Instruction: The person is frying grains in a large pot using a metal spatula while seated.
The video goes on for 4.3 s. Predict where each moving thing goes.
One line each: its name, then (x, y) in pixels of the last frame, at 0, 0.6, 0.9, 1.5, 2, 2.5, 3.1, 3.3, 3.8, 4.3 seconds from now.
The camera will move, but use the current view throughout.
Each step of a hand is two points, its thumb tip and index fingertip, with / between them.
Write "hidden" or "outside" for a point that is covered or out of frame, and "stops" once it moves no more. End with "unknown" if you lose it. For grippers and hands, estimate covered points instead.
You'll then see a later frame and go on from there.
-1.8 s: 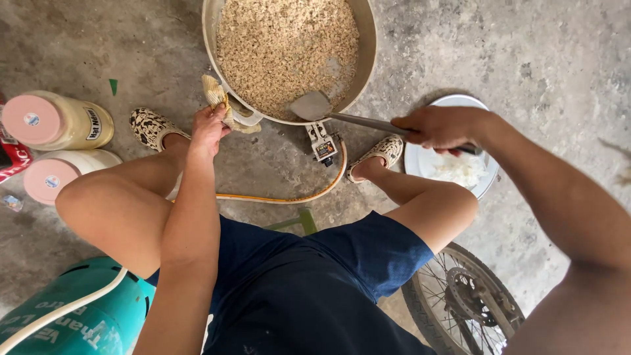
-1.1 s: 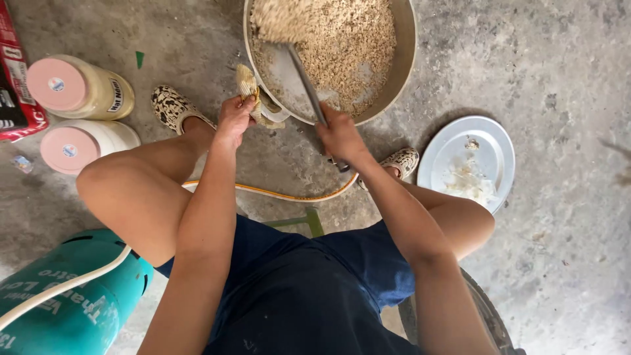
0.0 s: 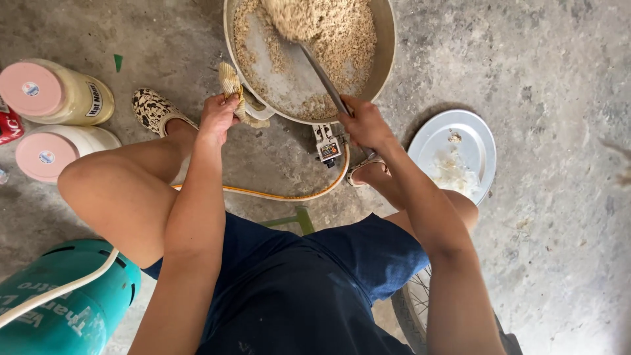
long-handled metal spatula: (319, 71) (337, 134) (298, 114) (322, 78) (316, 86) (325, 76) (324, 73) (323, 82) (318, 97) (368, 85)
right hand: (343, 119)/(341, 99) (361, 174)/(355, 148) (321, 155)/(314, 125) (360, 111)/(350, 112) (349, 146)/(347, 115) (355, 147)/(357, 117) (346, 127)/(351, 103) (343, 127)/(347, 105) (357, 139)/(351, 123) (384, 146)/(392, 127)

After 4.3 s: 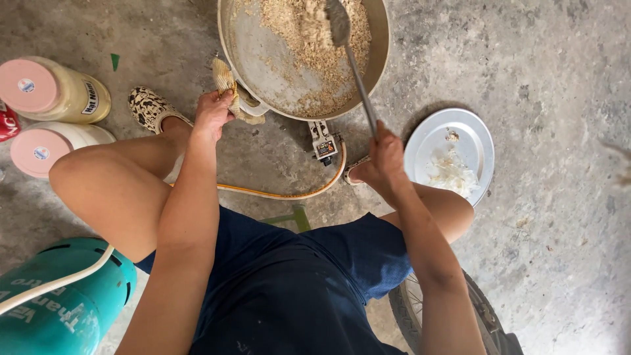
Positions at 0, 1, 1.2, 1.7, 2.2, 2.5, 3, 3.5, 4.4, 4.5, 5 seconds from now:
long-handled metal spatula: (358, 81) (299, 78) (298, 75) (314, 102) (307, 76) (299, 84) (342, 109) (305, 82) (295, 98) (295, 74) (291, 92)
right hand: (375, 141)/(383, 121) (332, 129)/(335, 111) (327, 130)/(331, 111) (354, 143)/(353, 124) (344, 134)/(345, 119) (329, 135)/(329, 111) (381, 156)/(373, 124) (336, 136)/(337, 112) (327, 144)/(324, 113) (329, 143)/(325, 112) (322, 140)/(321, 112)

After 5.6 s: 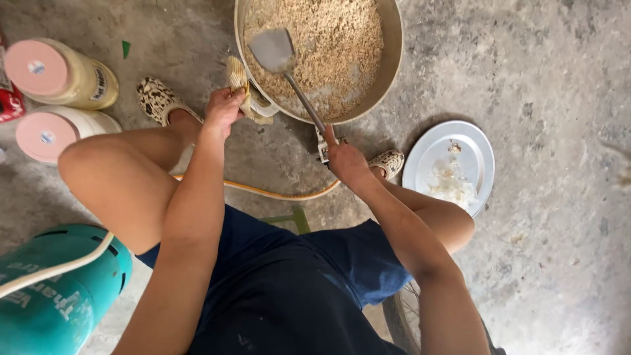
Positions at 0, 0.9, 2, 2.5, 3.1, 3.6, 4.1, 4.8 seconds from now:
long-handled metal spatula: (304, 100) (346, 139) (348, 138) (328, 101) (327, 131) (349, 81) (324, 87) (341, 89)
right hand: (342, 152)/(338, 119) (370, 179)/(370, 158) (370, 190)/(372, 159) (355, 157)/(349, 126) (363, 183)/(356, 146) (354, 124)/(363, 98) (344, 140)/(350, 110) (358, 129)/(362, 111)

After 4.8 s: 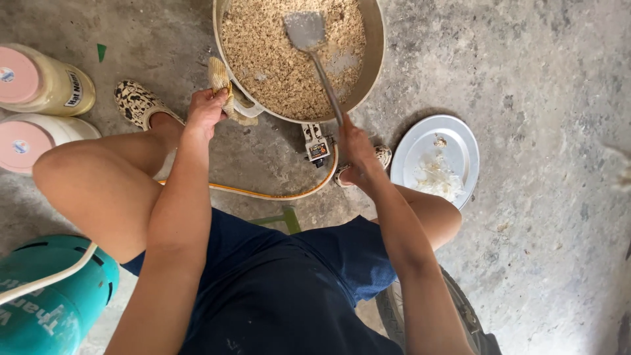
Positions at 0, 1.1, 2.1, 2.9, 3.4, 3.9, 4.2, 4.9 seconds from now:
long-handled metal spatula: (326, 85) (336, 74) (332, 78) (332, 79) (330, 104) (335, 85) (326, 77) (335, 71)
right hand: (346, 125)/(349, 107) (351, 120)/(354, 104) (347, 118)/(352, 105) (361, 139)/(363, 122) (358, 140)/(361, 126) (358, 133)/(362, 121) (346, 148)/(354, 120) (360, 132)/(365, 108)

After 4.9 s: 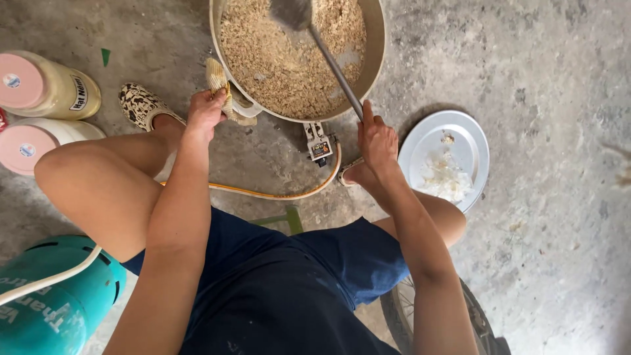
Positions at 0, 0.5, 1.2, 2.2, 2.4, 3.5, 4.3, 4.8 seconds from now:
long-handled metal spatula: (333, 65) (325, 120) (354, 68) (347, 71) (332, 130) (327, 117) (314, 68) (329, 71)
right hand: (359, 126)/(364, 102) (361, 170)/(356, 127) (390, 133)/(383, 100) (355, 128)/(356, 97) (354, 191)/(355, 154) (352, 178)/(348, 141) (334, 140)/(335, 107) (346, 139)/(349, 123)

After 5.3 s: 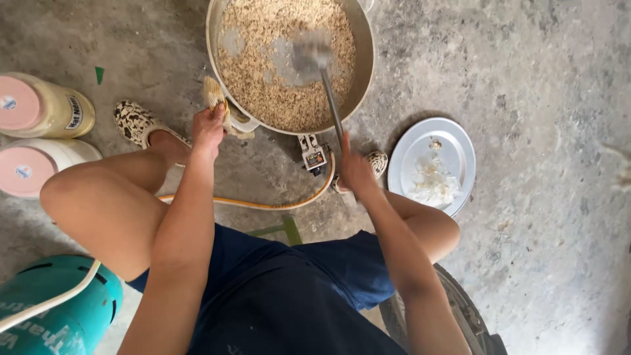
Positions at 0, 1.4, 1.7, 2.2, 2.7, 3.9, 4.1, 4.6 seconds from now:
long-handled metal spatula: (330, 99) (350, 61) (311, 46) (346, 32) (343, 68) (310, 114) (316, 66) (340, 90)
right hand: (347, 163)/(350, 140) (374, 101)/(367, 69) (333, 87)/(330, 64) (369, 61)/(374, 49) (347, 105)/(350, 84) (331, 161)/(334, 132) (331, 123)/(337, 95) (348, 147)/(352, 124)

